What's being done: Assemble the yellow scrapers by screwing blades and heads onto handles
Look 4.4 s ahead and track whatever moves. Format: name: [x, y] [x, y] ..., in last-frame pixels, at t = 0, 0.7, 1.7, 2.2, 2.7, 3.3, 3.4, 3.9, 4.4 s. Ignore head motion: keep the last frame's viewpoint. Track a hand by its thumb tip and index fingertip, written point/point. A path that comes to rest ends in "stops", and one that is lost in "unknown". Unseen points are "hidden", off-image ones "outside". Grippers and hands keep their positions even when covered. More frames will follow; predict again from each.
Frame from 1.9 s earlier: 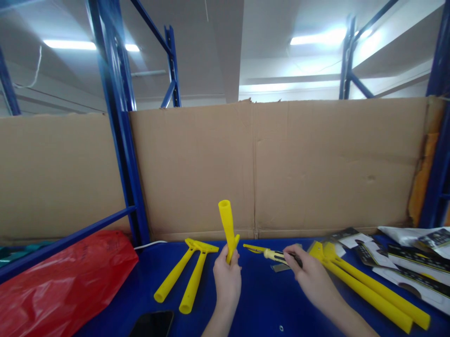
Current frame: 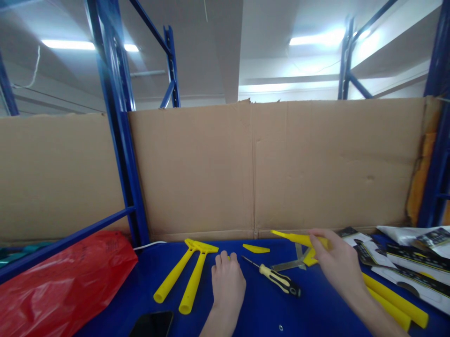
yellow scraper: [301, 240] [317, 245] [309, 252] [328, 260] stops
yellow scraper handle: [194, 276] [194, 276] [193, 281] [209, 270] [225, 261] [236, 275] [237, 275] [244, 283] [246, 284]
metal scraper blade: [287, 265] [287, 265] [287, 265] [287, 265] [287, 265] [282, 262] [283, 261] [289, 256] [287, 250]
left hand: [232, 263]/[235, 259] [228, 273]/[233, 261] [213, 266]/[213, 255] [211, 266]/[217, 252] [218, 261]/[223, 241] [241, 244]/[237, 246] [240, 242]/[240, 248] [252, 242]/[248, 252] [254, 249]/[250, 255]
right hand: [313, 234]/[307, 234] [329, 251]/[319, 244] [317, 270]/[294, 258] [310, 253]/[310, 252] [299, 270]/[281, 260] [306, 278]/[281, 265] [306, 273]/[283, 262] [286, 253]/[279, 239] [290, 240]/[292, 248]

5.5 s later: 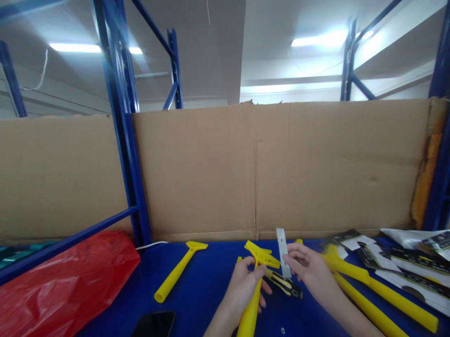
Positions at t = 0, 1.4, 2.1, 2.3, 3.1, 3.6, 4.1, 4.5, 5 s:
yellow scraper handle: [254, 295] [273, 300] [278, 302] [285, 300] [291, 296] [294, 293] [302, 288] [301, 289] [299, 290]
metal scraper blade: [283, 253] [273, 261] [268, 260] [268, 259] [261, 248] [265, 245] [272, 238] [271, 239] [270, 241]
yellow scraper head plate: [239, 261] [239, 261] [239, 261] [239, 261] [239, 261] [239, 261] [245, 266] [242, 261] [238, 248]
left hand: [265, 261]/[264, 264] [277, 263]/[276, 282] [262, 255]/[264, 261] [263, 258]/[263, 259] [253, 252]/[255, 252] [243, 240]/[244, 248] [244, 258]/[249, 260] [237, 269]/[239, 267] [229, 256]/[236, 247]
right hand: [280, 254]/[282, 251] [275, 260]/[275, 269] [275, 256]/[283, 271] [278, 253]/[284, 269] [266, 271]/[266, 273] [271, 267]/[271, 270] [277, 256]/[279, 260] [277, 259]/[278, 261] [277, 261]/[276, 261]

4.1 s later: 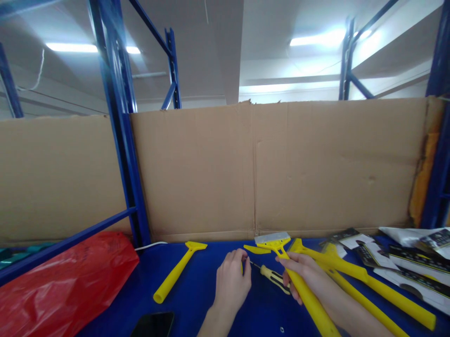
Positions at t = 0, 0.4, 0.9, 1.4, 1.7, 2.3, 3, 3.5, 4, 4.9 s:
yellow scraper handle: [302, 287] [301, 288] [298, 290] [296, 291] [294, 292] stops
metal scraper blade: [271, 238] [270, 239] [269, 241] [267, 243] [265, 245] hidden hidden hidden [265, 243] [264, 245]
yellow scraper head plate: [243, 266] [241, 261] [238, 248] [229, 240] [236, 233] [264, 248] [263, 251] [263, 250] [265, 251] [267, 251]
left hand: [244, 258]/[248, 260] [236, 269]/[239, 267] [228, 256]/[236, 247] [225, 238]/[222, 238] [227, 237]/[229, 239] [252, 246]/[254, 247] [256, 255]/[255, 247] [254, 255]/[257, 249] [249, 254]/[256, 250] [280, 328]/[285, 325]
right hand: [277, 256]/[278, 259] [276, 258]/[278, 261] [276, 260]/[275, 261] [275, 262]/[274, 263] [273, 266]/[272, 268] [270, 269]/[269, 268] stops

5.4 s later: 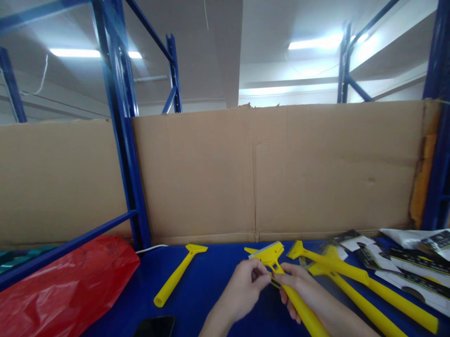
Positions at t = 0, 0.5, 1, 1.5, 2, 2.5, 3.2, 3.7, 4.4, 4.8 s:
yellow scraper handle: [293, 295] [290, 298] [290, 298] [294, 294] [297, 295] [305, 277] [237, 232] [237, 234] [245, 233] [262, 234]
metal scraper blade: [264, 249] [262, 251] [259, 254] [266, 247] hidden hidden [257, 257] [258, 259] [266, 263] hidden
yellow scraper head plate: [268, 254] [265, 257] [263, 259] [267, 254] [267, 254] [270, 253] [253, 255] [253, 256] [262, 259] [277, 261]
left hand: [267, 278]/[268, 281] [252, 260]/[254, 262] [259, 261]/[252, 254] [253, 265]/[260, 256] [254, 263]/[262, 260] [254, 264]/[262, 260] [253, 261]/[251, 259] [251, 262]/[252, 260] [265, 266]/[260, 265] [276, 279]/[273, 277]
right hand: [274, 272]/[272, 269] [272, 276]/[270, 271] [270, 277]/[268, 276] [272, 271]/[271, 272] [273, 268]/[273, 275] [281, 253]/[274, 272] outside outside [269, 271]/[274, 280] [269, 274]/[270, 284]

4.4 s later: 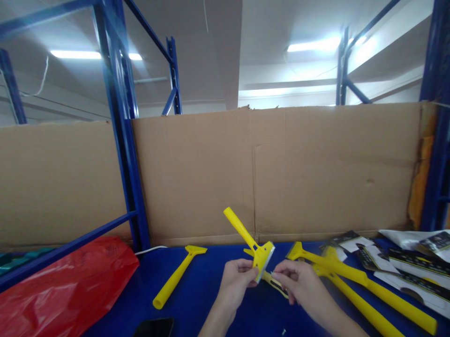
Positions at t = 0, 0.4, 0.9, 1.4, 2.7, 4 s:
yellow scraper handle: [245, 234] [261, 235] [264, 236] [260, 234] [252, 238] [250, 237]
metal scraper blade: [266, 264] hidden hidden hidden [283, 269] [279, 266]
yellow scraper head plate: [262, 260] [277, 263] [276, 263] [276, 261] [277, 261] [273, 258]
left hand: [265, 268]/[260, 266] [275, 280]/[273, 278] [274, 280]/[272, 281] [276, 276]/[274, 278] [282, 281]/[277, 279] [278, 276]/[274, 274]
right hand: [269, 273]/[273, 281] [268, 275]/[270, 285] [271, 275]/[277, 281] [271, 272]/[280, 280] [267, 274]/[270, 272] [270, 259]/[276, 274]

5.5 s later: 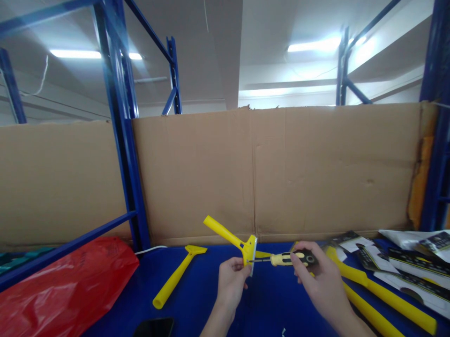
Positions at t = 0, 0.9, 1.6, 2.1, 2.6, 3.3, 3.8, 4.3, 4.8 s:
yellow and black screwdriver: [285, 259] [280, 266] [278, 266] [279, 269] [279, 268] stops
left hand: [256, 264]/[252, 264] [247, 272]/[249, 270] [246, 271]/[248, 270] stops
right hand: [289, 253]/[293, 251] [283, 258]/[283, 252] [286, 258]/[281, 246] [284, 256]/[281, 250] [286, 257]/[282, 246] [289, 261]/[285, 240] [289, 262]/[284, 242] [290, 263]/[283, 240] [287, 263]/[282, 239]

